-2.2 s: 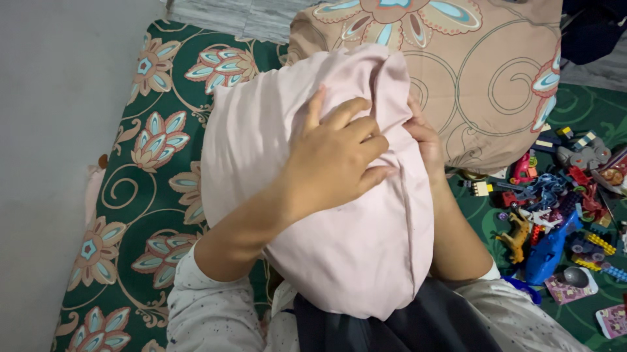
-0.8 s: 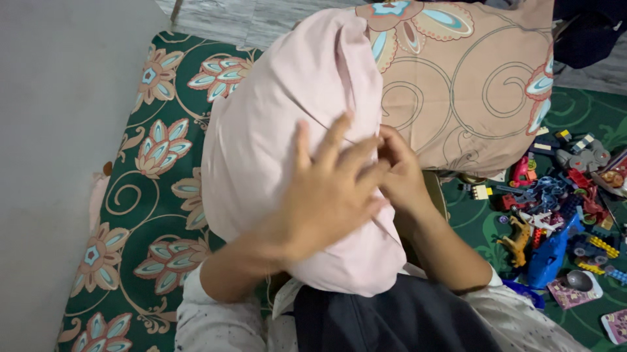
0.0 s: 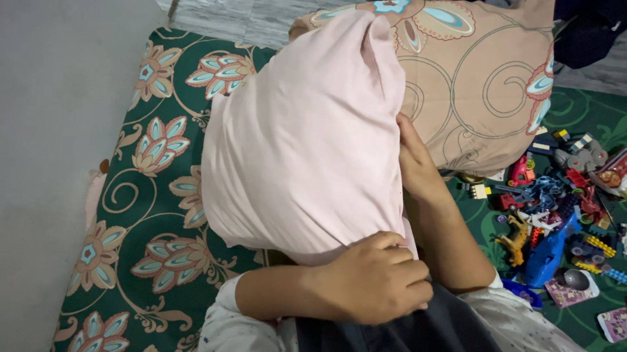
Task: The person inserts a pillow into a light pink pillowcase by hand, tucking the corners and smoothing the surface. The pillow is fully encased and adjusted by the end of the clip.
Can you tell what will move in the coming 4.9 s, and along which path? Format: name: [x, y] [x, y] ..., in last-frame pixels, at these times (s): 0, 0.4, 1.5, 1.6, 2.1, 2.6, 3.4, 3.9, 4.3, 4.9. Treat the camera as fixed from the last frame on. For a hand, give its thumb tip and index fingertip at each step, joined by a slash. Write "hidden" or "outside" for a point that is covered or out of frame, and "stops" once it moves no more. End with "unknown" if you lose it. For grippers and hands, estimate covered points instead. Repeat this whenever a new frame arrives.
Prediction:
pillow in light pink pillowcase: [306, 145] [302, 132] [292, 132] [293, 132] [309, 147] [317, 163] [325, 164] stops
left hand: [425, 309]/[415, 293] [391, 253]/[375, 245] [312, 238]/[316, 231] [314, 242]/[318, 231] [395, 278]/[389, 272] [388, 195]/[382, 150] [412, 231]/[420, 188] [409, 233]/[420, 179] [405, 227]/[413, 183] [369, 183]/[340, 135]
right hand: [387, 142]/[379, 112] [383, 139]/[375, 106] [372, 195]/[361, 193] [373, 195]/[363, 191] [414, 121]/[405, 104] [408, 131]/[400, 137] [434, 99]/[432, 110] [447, 111]/[455, 90] [400, 133]/[406, 105] [412, 135]/[427, 98]

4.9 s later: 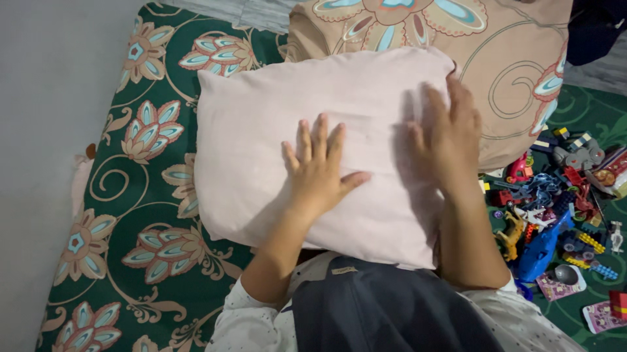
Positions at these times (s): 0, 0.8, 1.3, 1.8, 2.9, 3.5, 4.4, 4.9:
pillow in light pink pillowcase: [321, 154] [321, 156] [323, 153] [321, 157] [324, 157] [321, 156] [400, 128] [415, 91]
left hand: [368, 177]/[339, 126] [336, 162]/[309, 123] [398, 208]/[376, 164] [393, 236]/[405, 194] [234, 146]/[213, 130] [274, 157]/[261, 133] [339, 110]/[335, 108] [398, 50]/[398, 42]
right hand: [413, 129]/[429, 90] [398, 132]/[413, 101] [372, 164]/[373, 127] [384, 122]/[393, 88] [415, 130]/[435, 101] [414, 130]/[448, 101] [581, 95]/[609, 71] [587, 74]/[615, 38]

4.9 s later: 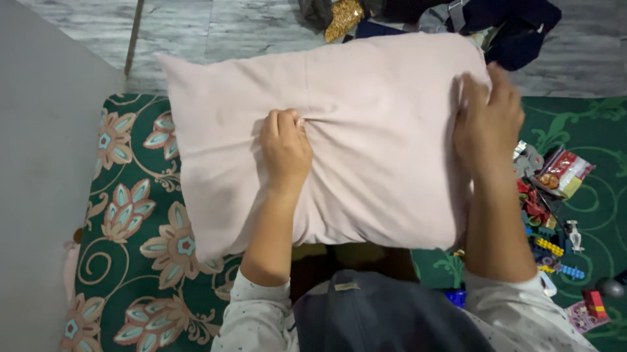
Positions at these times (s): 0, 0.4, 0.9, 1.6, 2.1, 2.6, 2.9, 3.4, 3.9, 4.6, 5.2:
pillow in light pink pillowcase: [328, 147] [312, 142] [303, 145] [308, 137] [304, 135] [319, 147] [341, 175] [354, 177] [353, 177] [349, 176] [347, 171]
left hand: [302, 120]/[298, 115] [298, 100]/[295, 94] [335, 145]/[317, 104] [360, 180]/[356, 135] [341, 165]/[322, 118] [297, 152]/[296, 147] [323, 191]/[317, 187] [364, 217]/[358, 195] [399, 188]/[388, 151] [417, 185]/[420, 146] [389, 160]/[369, 123]
right hand: [460, 105]/[465, 78] [368, 138]/[384, 96] [371, 134]/[383, 100] [359, 162]/[367, 118] [395, 144]/[420, 108] [442, 147]/[478, 121] [465, 179]/[500, 150] [475, 192]/[513, 162] [406, 179]/[421, 146] [423, 174]/[431, 142] [454, 150]/[473, 123]

